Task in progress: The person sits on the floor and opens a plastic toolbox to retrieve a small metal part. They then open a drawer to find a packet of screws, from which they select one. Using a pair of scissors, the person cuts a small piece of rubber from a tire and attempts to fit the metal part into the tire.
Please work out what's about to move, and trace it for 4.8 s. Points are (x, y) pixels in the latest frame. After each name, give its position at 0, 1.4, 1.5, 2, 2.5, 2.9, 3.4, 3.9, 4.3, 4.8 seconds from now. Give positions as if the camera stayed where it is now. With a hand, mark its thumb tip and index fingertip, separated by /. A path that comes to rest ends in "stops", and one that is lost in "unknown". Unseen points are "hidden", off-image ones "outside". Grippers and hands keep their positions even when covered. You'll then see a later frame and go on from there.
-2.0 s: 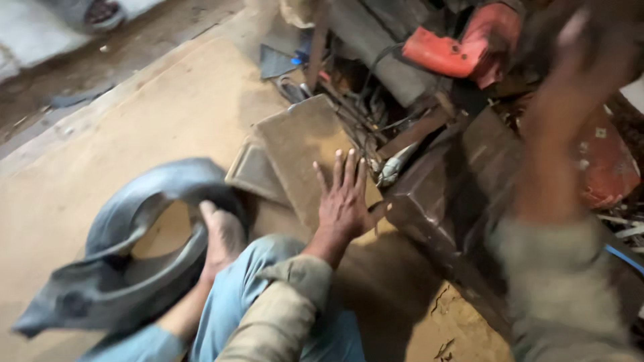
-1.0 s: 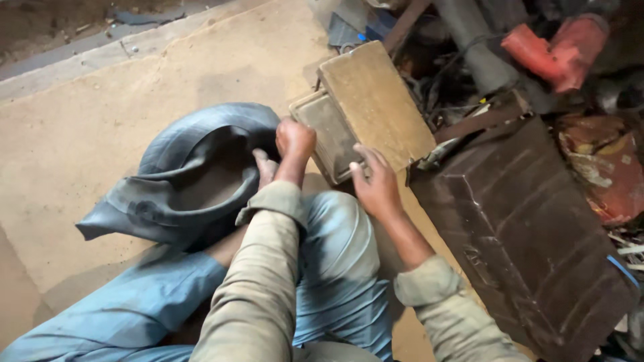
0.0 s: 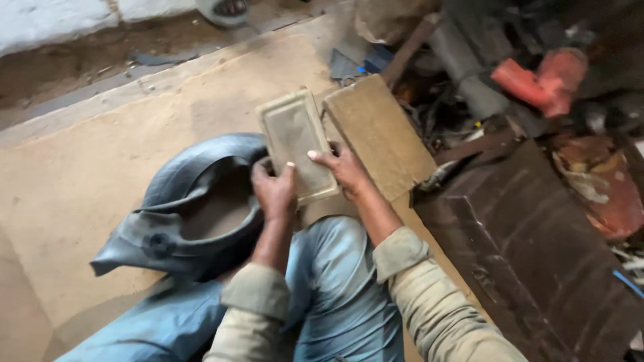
translucent plastic toolbox: (298, 147) (407, 124) (402, 123) (316, 198) (221, 300) (198, 307) (193, 310) (199, 306) (194, 316) (187, 317)
wooden-handled patch roller: hidden (391, 156) (392, 156) (330, 229) (252, 316) (240, 323) (235, 324) (253, 284) (214, 255) (212, 267)
red tube of vulcanizing fluid: hidden (392, 127) (390, 127) (306, 195) (228, 289) (219, 303) (211, 312) (213, 307) (211, 311) (204, 313)
left hand: (290, 160)/(274, 156) (348, 142)/(343, 126) (345, 150)/(340, 123) (270, 272)/(260, 208) (142, 314)/(185, 279) (143, 293)/(184, 265) (136, 294)/(179, 270) (137, 292)/(181, 267) (135, 297)/(179, 268) (125, 306)/(171, 270)
right hand: (316, 153)/(316, 146) (450, 142)/(454, 132) (436, 148)/(433, 136) (385, 205)/(383, 177) (305, 273)/(296, 246) (287, 289)/(286, 265) (265, 340)/(264, 316) (281, 311)/(281, 279) (251, 262)/(242, 243) (246, 309)/(241, 294)

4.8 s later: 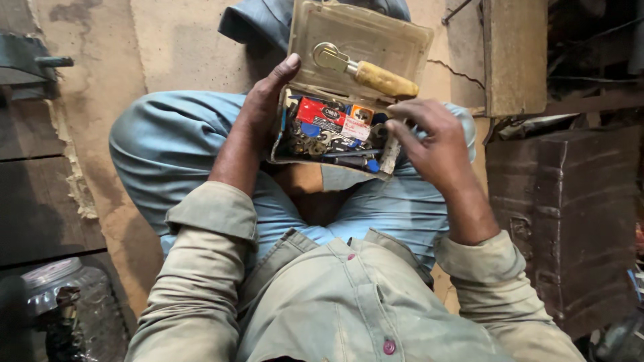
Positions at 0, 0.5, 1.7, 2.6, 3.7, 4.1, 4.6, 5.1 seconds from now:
red tube of vulcanizing fluid: (332, 118) (324, 127) (372, 54) (372, 50) (370, 53) (371, 54) (369, 55) (367, 60)
L-shaped metal hex key: hidden hidden hidden (401, 115) (360, 150) (350, 150) (405, 119) (446, 105)
left hand: (291, 58)/(314, 65) (292, 60)/(319, 68) (297, 69)/(317, 76) (304, 78)/(314, 77) (300, 77)/(314, 83) (300, 80)/(313, 85) (302, 80)/(310, 87) (303, 85)/(315, 90)
right hand: (390, 124)/(394, 108) (350, 146)/(354, 124) (342, 163)/(343, 150) (376, 125)/(372, 123) (381, 135)/(371, 133) (358, 154)/(353, 146) (393, 131)/(385, 127) (434, 101)/(426, 98)

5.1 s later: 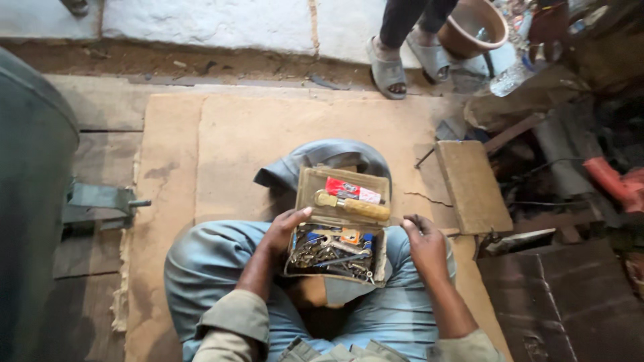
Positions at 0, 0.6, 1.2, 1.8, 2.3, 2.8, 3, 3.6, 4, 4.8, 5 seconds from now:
translucent plastic toolbox: (339, 226) (343, 225) (334, 213) (317, 223) (345, 208) (341, 217) (336, 218) stops
wooden-handled patch roller: (354, 206) (353, 207) (346, 199) (332, 209) (361, 195) (352, 203) (347, 204) stops
red tube of vulcanizing fluid: (353, 192) (352, 192) (345, 185) (330, 193) (359, 178) (350, 187) stops
L-shaped metal hex key: (418, 222) hidden hidden hidden hidden hidden hidden hidden (411, 229) (385, 237) (384, 239)
left hand: (307, 210)/(316, 214) (310, 214)/(313, 210) (239, 225)/(222, 206) (252, 252)/(231, 232) (258, 239)/(231, 218) (254, 221)/(224, 201) (266, 190)/(240, 173) (300, 195)/(307, 208) (295, 189)/(309, 199) stops
right hand: (407, 220)/(402, 218) (389, 221)/(383, 223) (383, 217)/(376, 211) (373, 223)/(369, 226) (395, 213)/(389, 208) (386, 217)/(378, 211) (384, 220)/(376, 215) (391, 218)/(385, 216) (407, 233)/(402, 235) (389, 239)/(386, 232) (387, 244)/(385, 237)

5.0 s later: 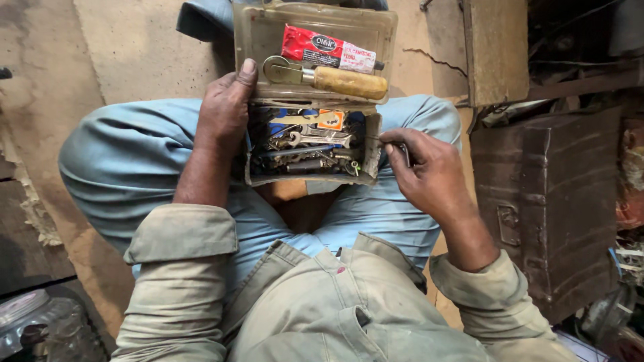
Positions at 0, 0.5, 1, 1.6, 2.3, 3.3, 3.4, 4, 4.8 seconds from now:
L-shaped metal hex key: (384, 140) (363, 139) (369, 161) (387, 144) (364, 187) (396, 123) (418, 112) (372, 138) (359, 155)
right hand: (389, 148)/(387, 137) (369, 142)/(364, 134) (370, 166)/(365, 151) (398, 162)/(393, 145) (372, 194)/(366, 182) (410, 124)/(402, 118) (440, 114)/(431, 107) (387, 143)/(379, 132) (373, 161)/(360, 147)

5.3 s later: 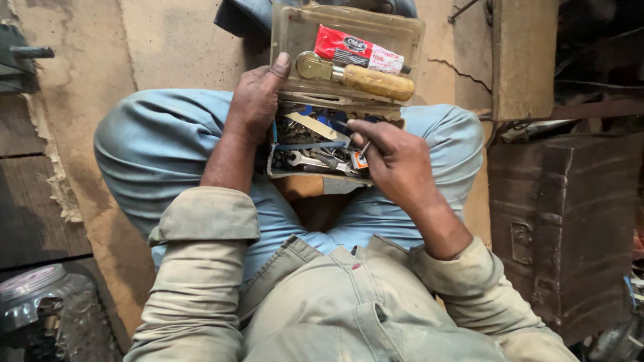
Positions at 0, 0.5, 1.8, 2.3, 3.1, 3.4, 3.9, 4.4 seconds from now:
translucent plastic toolbox: (340, 101) (339, 99) (327, 104) (334, 102) stops
L-shaped metal hex key: (354, 133) (396, 136) (346, 121) (339, 162) (355, 155) (348, 149) (357, 127) (417, 116)
right hand: (368, 139)/(358, 123) (405, 145)/(400, 133) (353, 128)/(348, 118) (337, 161)/(333, 154) (358, 154)/(356, 146) (346, 155)/(341, 145) (369, 134)/(366, 124) (411, 121)/(413, 97)

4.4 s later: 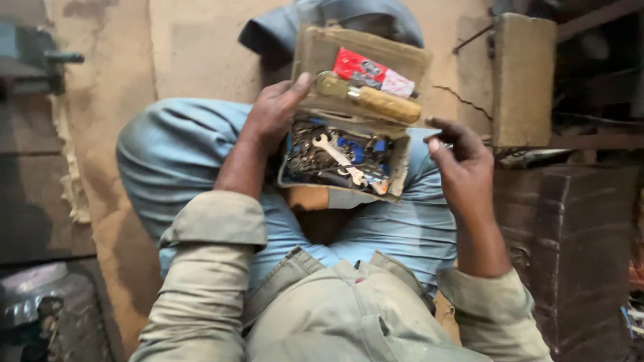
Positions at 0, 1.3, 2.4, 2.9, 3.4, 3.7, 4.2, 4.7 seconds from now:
translucent plastic toolbox: (352, 119) (352, 153) (535, 100) stops
brown metal trunk with hinged lid: (574, 256) (574, 256) (574, 256) (574, 256) outside outside outside outside
left hand: (304, 76)/(318, 90) (327, 99)/(312, 101) (531, 116)/(502, 102) (506, 129)/(492, 114) (568, 227)/(594, 216) (615, 205)/outside outside outside
right hand: (428, 143)/(430, 121) (396, 136)/(383, 118) (555, 122)/(536, 117) (526, 215)/(512, 211) (537, 290)/(510, 271) (626, 304)/(604, 288) (545, 236)/(530, 236) (549, 245)/(538, 239)

